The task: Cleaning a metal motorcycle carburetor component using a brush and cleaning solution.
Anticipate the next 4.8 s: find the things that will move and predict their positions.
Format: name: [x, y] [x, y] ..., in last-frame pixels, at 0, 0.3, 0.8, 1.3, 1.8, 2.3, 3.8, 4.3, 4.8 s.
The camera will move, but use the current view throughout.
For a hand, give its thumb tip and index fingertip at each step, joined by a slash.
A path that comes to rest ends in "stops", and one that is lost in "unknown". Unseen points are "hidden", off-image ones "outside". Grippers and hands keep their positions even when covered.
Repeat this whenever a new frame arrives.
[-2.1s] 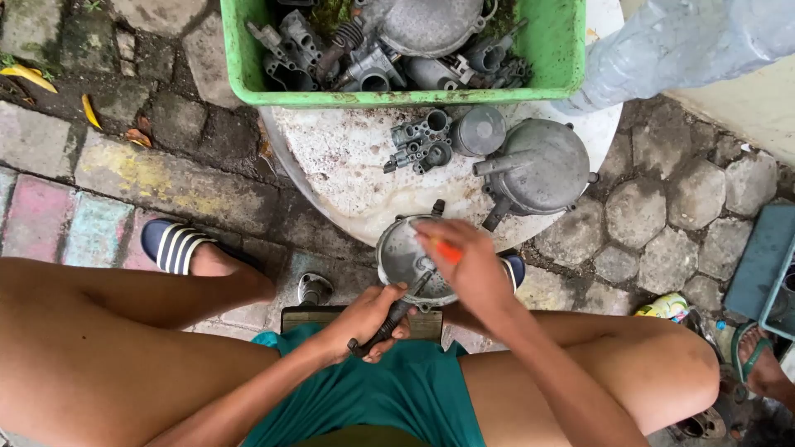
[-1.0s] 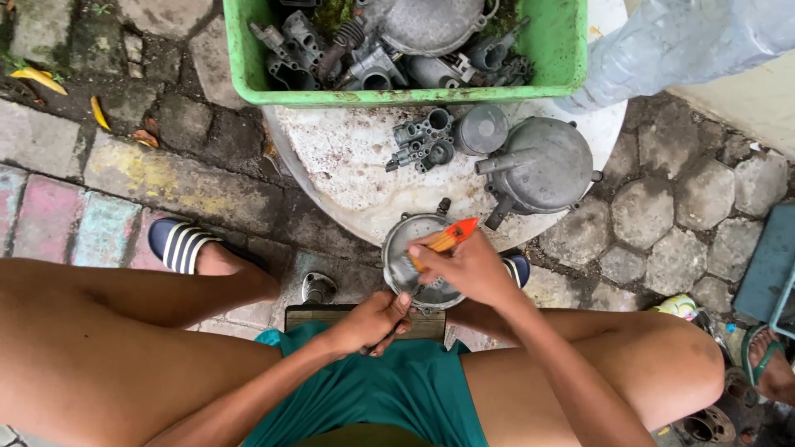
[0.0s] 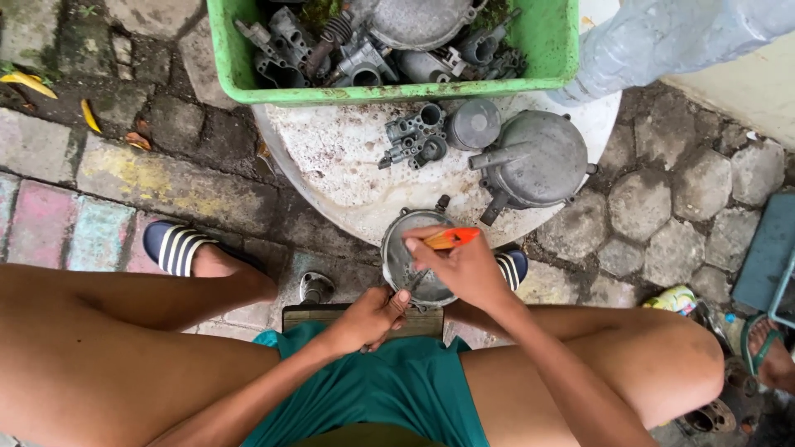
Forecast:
left hand: [404, 291]/[398, 322] [405, 281]/[404, 320] [402, 271]/[411, 313] [405, 278]/[404, 317] [403, 290]/[398, 304] [400, 286]/[385, 280] [402, 286]/[403, 336] [410, 287]/[416, 331] [406, 281]/[416, 322]

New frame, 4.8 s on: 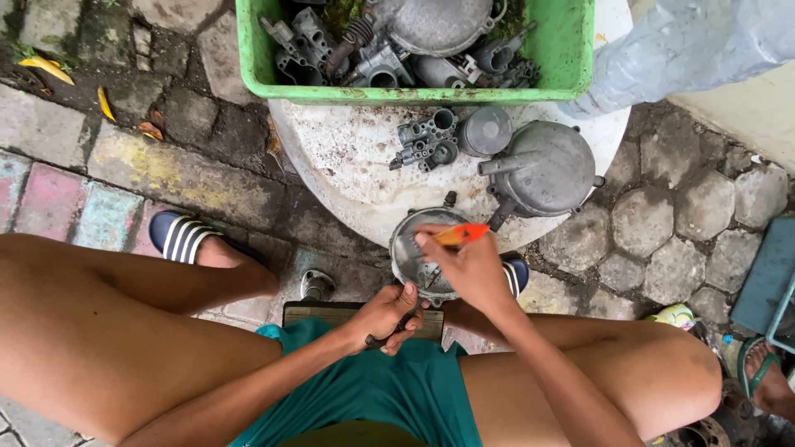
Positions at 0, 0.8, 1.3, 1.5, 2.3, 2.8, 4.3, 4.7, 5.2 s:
round gray metal carburetor cover with black stem: [432, 253] [438, 257] [440, 257] [439, 259] [431, 250] [426, 243] [414, 226] stops
small brush with orange-tipped yellow handle: [448, 237] [464, 226] [458, 231] [459, 234] [460, 235] [465, 242] [453, 272] [444, 274] [443, 276]
left hand: [410, 279]/[418, 321] [412, 280]/[416, 318] [421, 288]/[425, 311] [420, 288]/[422, 314] [413, 286]/[408, 310] [418, 283]/[408, 297] [399, 279]/[389, 262] [402, 282]/[394, 269] [402, 280]/[392, 260]
right hand: [419, 244]/[418, 232] [433, 226]/[433, 228] [433, 241]/[432, 236] [435, 243]/[432, 240] [441, 243]/[435, 238] [444, 251]/[438, 244] [481, 249]/[431, 231] [458, 248]/[429, 240] [436, 266]/[422, 264]

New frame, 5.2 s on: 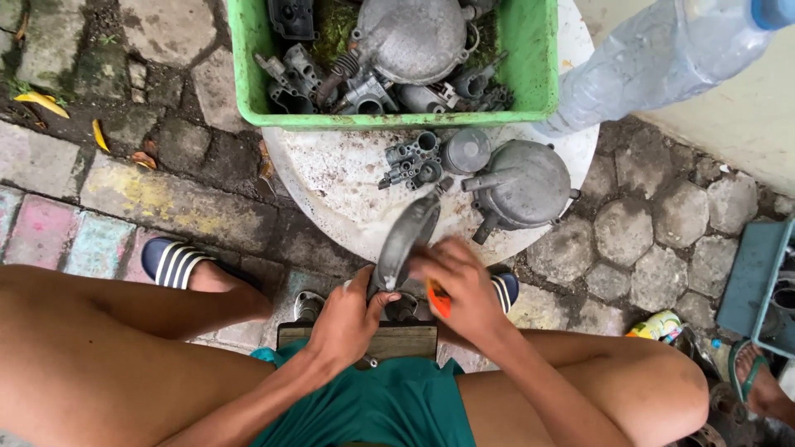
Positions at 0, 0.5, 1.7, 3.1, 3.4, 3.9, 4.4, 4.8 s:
round gray metal carburetor cover with black stem: [409, 240] [412, 241] [408, 240] [409, 237] [410, 241] [413, 255] [424, 264] [426, 264]
small brush with orange-tipped yellow handle: [432, 286] [454, 257] [451, 269] [461, 271] [465, 262] [456, 274] [449, 282] [465, 264]
left hand: [393, 293]/[383, 274] [396, 291]/[385, 271] [396, 296]/[395, 285] [397, 286]/[385, 271] [398, 285]/[382, 276] [403, 304]/[382, 331] [413, 309]/[390, 342] [415, 309]/[393, 336]
right hand: [425, 277]/[411, 275] [426, 261]/[424, 247] [433, 264]/[422, 254] [424, 275]/[420, 269] [435, 259]/[425, 250] [426, 266]/[422, 258] [446, 272]/[418, 263] [426, 263]/[425, 247]

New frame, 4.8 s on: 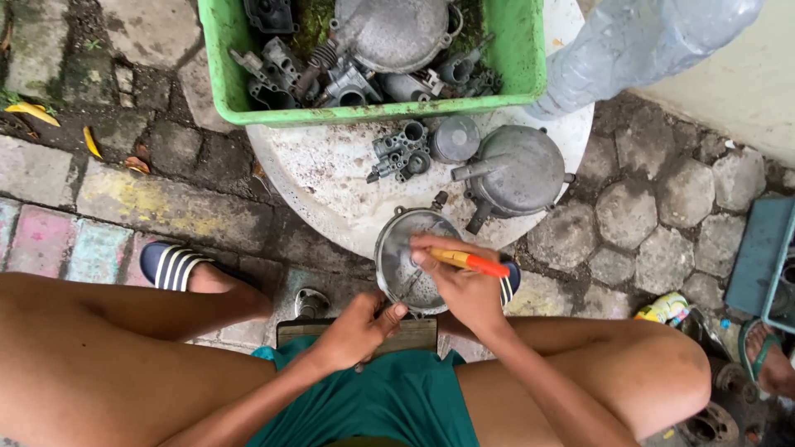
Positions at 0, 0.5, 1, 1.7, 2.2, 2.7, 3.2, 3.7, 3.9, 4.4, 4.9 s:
round gray metal carburetor cover with black stem: [419, 260] [416, 257] [422, 267] [420, 265] [418, 263] [416, 259] [417, 244] stops
small brush with orange-tipped yellow handle: [455, 258] [439, 264] [450, 260] [451, 256] [444, 261] [438, 255] [427, 253] [427, 246] [425, 246] [434, 253] [451, 261]
left hand: [408, 305]/[387, 333] [406, 304]/[391, 323] [412, 313]/[389, 339] [408, 310]/[393, 326] [406, 309]/[389, 325] [407, 304]/[391, 331] [402, 285]/[397, 307] [398, 285]/[394, 309] [397, 284]/[395, 306] [395, 277]/[398, 306] [405, 283]/[413, 313]
right hand: [415, 259]/[414, 243] [406, 277]/[401, 270] [423, 257]/[417, 250] [417, 257]/[416, 244] [410, 271]/[404, 266] [408, 262]/[404, 252] [412, 253]/[397, 248] [414, 246]/[397, 237] [399, 250]/[391, 245] [419, 258]/[410, 252] [434, 255]/[419, 245]

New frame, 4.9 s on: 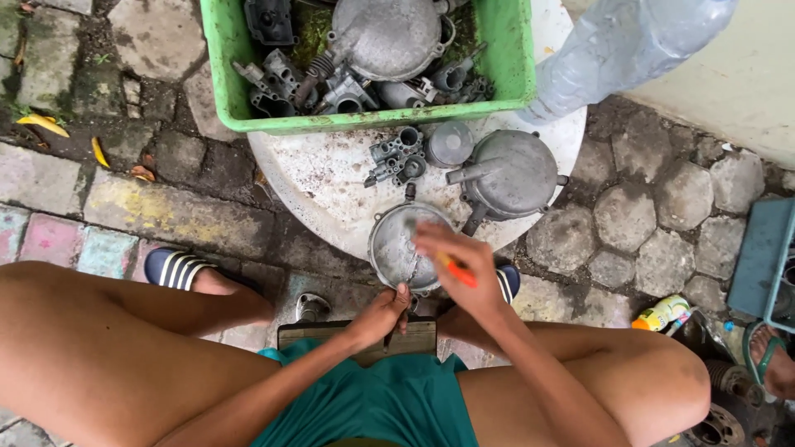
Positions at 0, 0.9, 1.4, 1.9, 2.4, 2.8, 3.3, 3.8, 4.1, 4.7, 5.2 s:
small brush with orange-tipped yellow handle: [445, 260] [415, 250] [408, 253] [402, 268] [398, 277] [399, 286] [445, 314] [444, 336] [431, 341] [419, 338] [468, 319]
left hand: [402, 284]/[411, 314] [415, 283]/[417, 314] [412, 284]/[413, 321] [411, 285]/[412, 320] [412, 291]/[410, 321] [404, 295]/[411, 311] [387, 279]/[401, 316] [382, 281]/[421, 286] [373, 275]/[407, 264] [374, 277]/[414, 294] [381, 276]/[417, 293]
right hand: [428, 254]/[413, 244] [416, 243]/[386, 235] [415, 245]/[374, 241] [418, 253]/[360, 259] [411, 261]/[361, 267] [405, 287]/[372, 297] [430, 321]/[417, 306] [454, 323]/[412, 314] [412, 353]/[403, 321] [401, 351]/[395, 319] [454, 315]/[443, 298]

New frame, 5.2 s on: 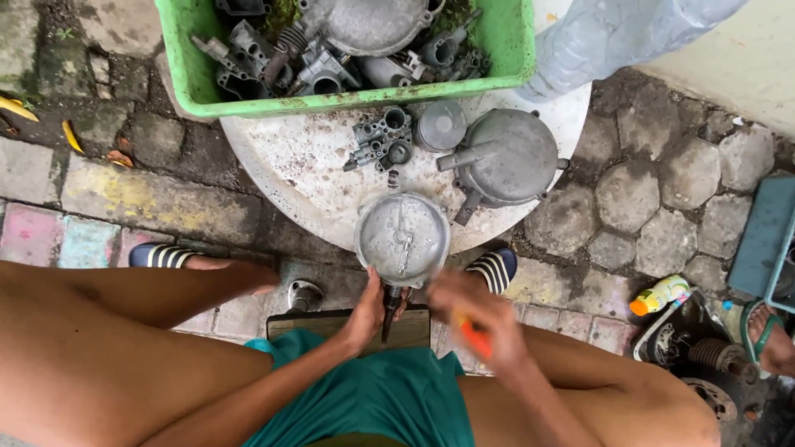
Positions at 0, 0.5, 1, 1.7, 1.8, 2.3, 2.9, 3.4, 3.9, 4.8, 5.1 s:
small brush with orange-tipped yellow handle: [460, 319] [474, 262] [490, 246] [490, 251] [472, 237] [430, 202] [434, 206] [421, 220] [410, 240] [386, 258] [389, 249]
left hand: [370, 269]/[409, 285] [383, 273]/[399, 301] [381, 272]/[396, 301] [379, 274]/[391, 302] [380, 271]/[391, 303] [381, 271]/[373, 316] [380, 269]/[369, 305] [374, 265]/[369, 306] [371, 266]/[384, 295] stops
right hand: [445, 314]/[433, 298] [453, 249]/[447, 245] [459, 233]/[458, 228] [462, 235]/[462, 230] [440, 224]/[440, 213] [417, 205]/[404, 187] [424, 204]/[403, 200] [416, 223]/[394, 203] [391, 240]/[385, 231] [382, 259]/[358, 249] [376, 254]/[359, 245]

